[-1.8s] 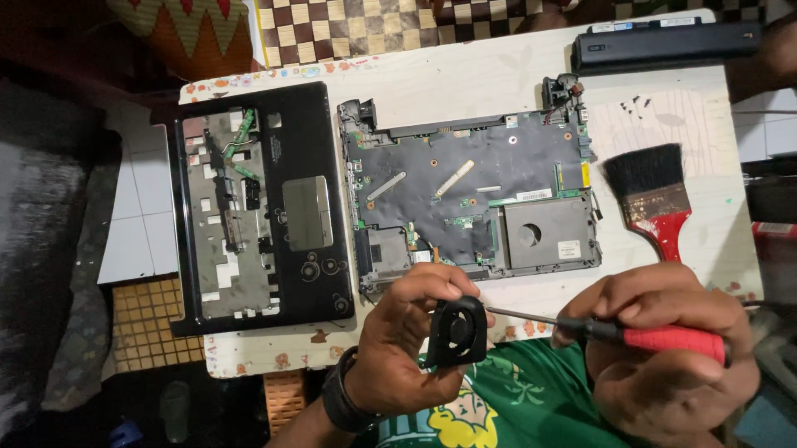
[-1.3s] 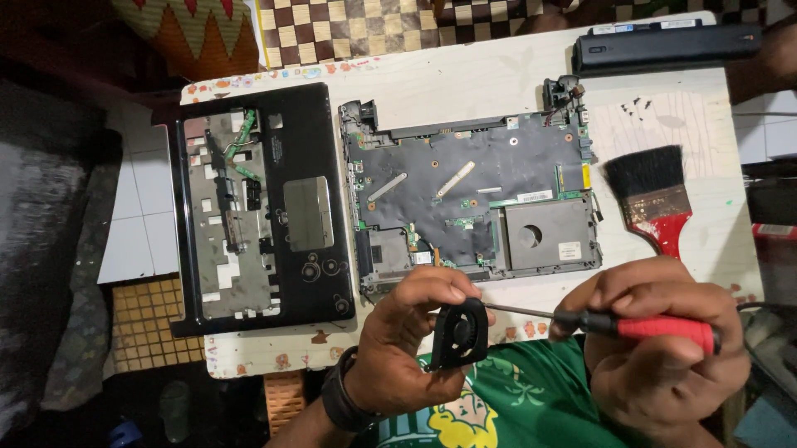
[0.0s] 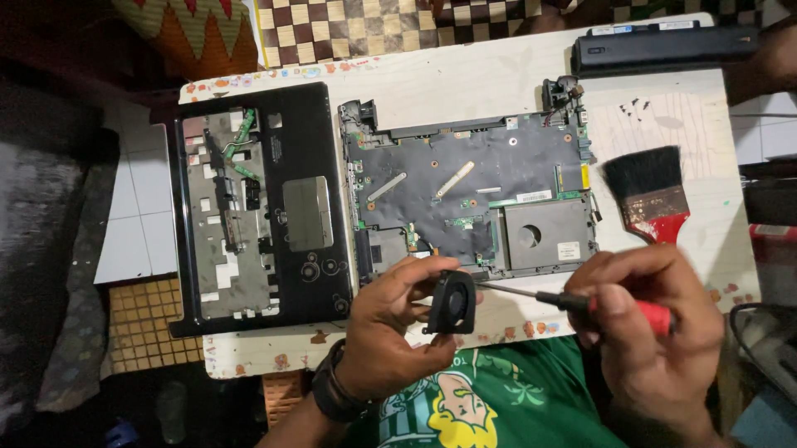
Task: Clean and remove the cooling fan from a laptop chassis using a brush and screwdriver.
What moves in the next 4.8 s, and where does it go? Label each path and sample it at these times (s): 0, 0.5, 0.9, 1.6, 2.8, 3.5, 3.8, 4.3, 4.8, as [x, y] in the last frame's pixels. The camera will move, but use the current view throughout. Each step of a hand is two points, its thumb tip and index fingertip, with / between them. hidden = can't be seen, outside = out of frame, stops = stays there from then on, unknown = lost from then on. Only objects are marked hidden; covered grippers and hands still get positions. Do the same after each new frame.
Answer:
black laptop cooling fan: [452, 302] [446, 295] [452, 295] [450, 293] [453, 294] [450, 288] [447, 288] [436, 287] [432, 281]
red-handled screwdriver: [572, 302] [557, 290] [563, 284] [560, 283] [560, 282] [551, 280] [552, 273] [547, 275] [555, 270]
left hand: [462, 334]/[457, 266] [455, 323]/[448, 257] [457, 323]/[456, 258] [458, 318]/[454, 256] [457, 323]/[455, 258] [455, 317]/[452, 253] [455, 316]/[448, 253] [445, 313]/[437, 251] [446, 309]/[430, 246]
right hand: [606, 289]/[604, 287] [607, 283]/[584, 277] [618, 273]/[601, 268] [607, 263]/[577, 252] [593, 289]/[583, 240] [586, 296]/[586, 245] [585, 278]/[589, 246] [586, 283]/[577, 260] [592, 273]/[594, 259]

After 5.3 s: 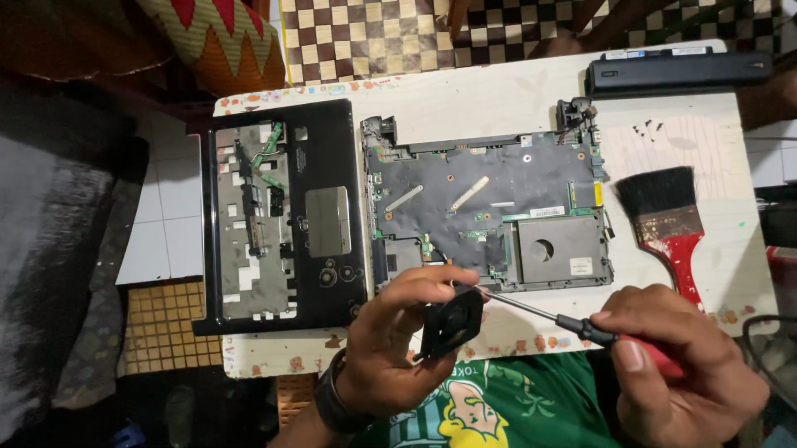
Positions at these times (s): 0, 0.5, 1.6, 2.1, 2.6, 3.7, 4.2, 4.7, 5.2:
black laptop cooling fan: [452, 322] [452, 326] [452, 320] [450, 316] [454, 308] [460, 304] [449, 297] [454, 301] [456, 301]
red-handled screwdriver: [588, 331] [587, 334] [578, 332] [569, 327] [565, 314] [568, 297] [560, 286] stops
left hand: [455, 341]/[447, 298] [458, 340]/[445, 301] [451, 341]/[446, 296] [453, 338]/[445, 292] [461, 329]/[455, 277] [469, 319]/[462, 266] [461, 308]/[450, 262] [461, 314]/[456, 267] [463, 316]/[459, 263]
right hand: [633, 341]/[615, 311] [626, 346]/[609, 315] [610, 348]/[596, 317] [599, 343]/[584, 312] [596, 325]/[585, 283] [622, 284]/[609, 271] [588, 290]/[611, 266] [595, 291]/[614, 260] [645, 284]/[597, 249]

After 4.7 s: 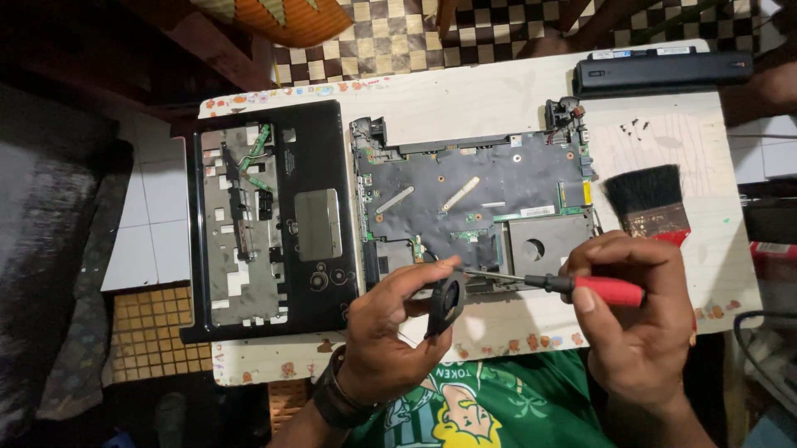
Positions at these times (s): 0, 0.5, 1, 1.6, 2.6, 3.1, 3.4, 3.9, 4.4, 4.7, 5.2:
black laptop cooling fan: [445, 304] [446, 303] [444, 300] [447, 300] [441, 295] [434, 290] [436, 294] [428, 297] [423, 299] [426, 305] [427, 308]
red-handled screwdriver: [555, 284] [552, 287] [548, 281] [548, 280] [544, 275] [535, 278] [538, 281] [522, 299] [561, 323] stops
left hand: [452, 316]/[446, 269] [453, 318]/[449, 265] [449, 313]/[444, 265] [450, 317]/[448, 265] [445, 312]/[443, 262] [438, 309]/[435, 255] [446, 306]/[438, 257] [437, 326]/[424, 260] [430, 324]/[420, 252] [435, 331]/[426, 265] [434, 334]/[428, 269]
right hand: [584, 291]/[601, 260] [632, 284]/[585, 249] [593, 272]/[597, 247] [596, 297]/[601, 255] [578, 256]/[583, 248] [566, 275]/[576, 246] [584, 254]/[554, 260] [540, 318]/[568, 302] [598, 329]/[617, 324] [600, 329]/[603, 312] [596, 329]/[601, 311]

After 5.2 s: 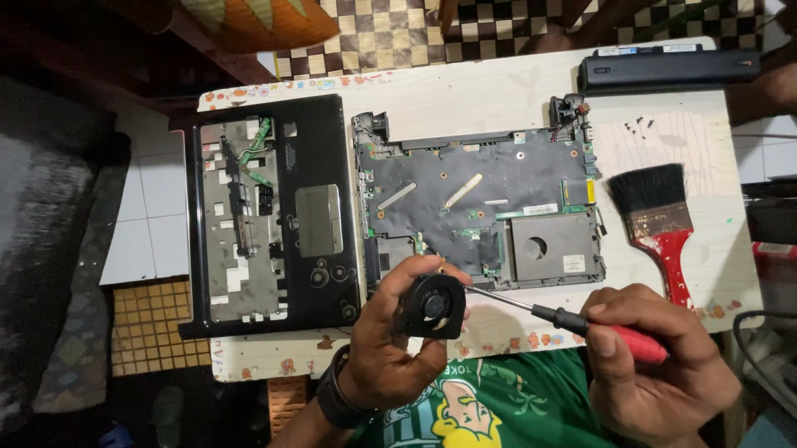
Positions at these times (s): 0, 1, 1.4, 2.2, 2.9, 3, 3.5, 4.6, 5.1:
black laptop cooling fan: [432, 305] [432, 303] [433, 304] [436, 295] [452, 299] [442, 296] [446, 295] [412, 274] [468, 311]
red-handled screwdriver: [565, 320] [564, 319] [564, 319] [547, 306] [560, 299] [555, 290] [553, 294] [582, 266] [550, 288]
left hand: [438, 332]/[434, 266] [439, 330]/[432, 264] [439, 330]/[432, 263] [437, 322]/[439, 250] [454, 327]/[453, 256] [448, 324]/[444, 253] [448, 321]/[447, 254] [422, 299]/[407, 232] [471, 323]/[451, 287]
right hand: [604, 328]/[608, 310] [598, 332]/[604, 311] [598, 329]/[603, 310] [572, 322]/[561, 301] [615, 303]/[585, 281] [595, 297]/[579, 265] [595, 306]/[582, 274] [613, 282]/[601, 250] [523, 327]/[512, 294]

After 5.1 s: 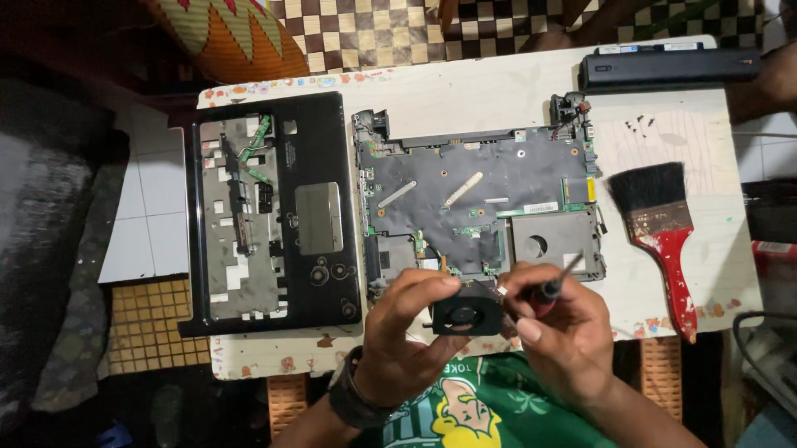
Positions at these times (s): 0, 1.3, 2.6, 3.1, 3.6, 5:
red-handled screwdriver: [549, 289] [498, 352] [515, 307] [508, 304] [504, 301] [499, 326]
left hand: [470, 323]/[450, 288] [439, 308]/[476, 271] [440, 299]/[492, 280] [450, 307]/[474, 289] [440, 275]/[470, 288] [433, 276]/[446, 285]
right hand: [522, 328]/[511, 295] [477, 333]/[488, 315] [473, 315]/[489, 305] [470, 312]/[481, 300] [471, 311]/[478, 296] [464, 322]/[464, 316]

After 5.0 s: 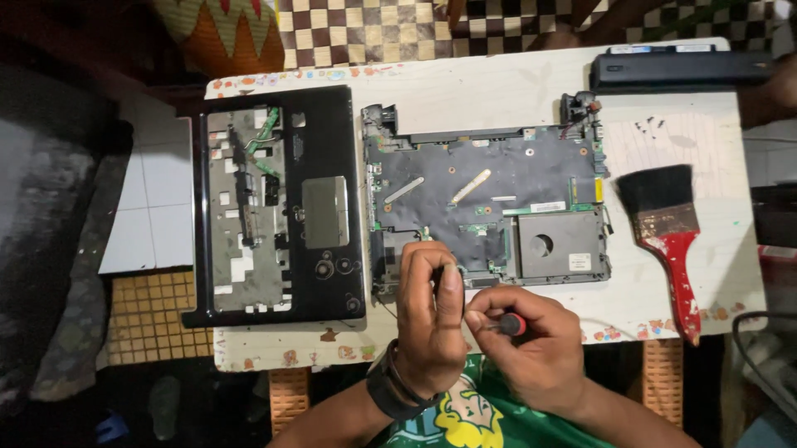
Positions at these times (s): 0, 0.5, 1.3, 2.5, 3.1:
red-handled screwdriver: [506, 324] [690, 174] [686, 120] [696, 122] [514, 266]
left hand: [442, 272]/[455, 282] [421, 253]/[459, 271] [418, 253]/[456, 272] [421, 254]/[459, 270] [398, 244]/[445, 264]
right hand: [470, 319]/[471, 313] [657, 164]/[655, 174] [670, 130]/[678, 155] [680, 127]/[682, 149] [521, 285]/[511, 255]

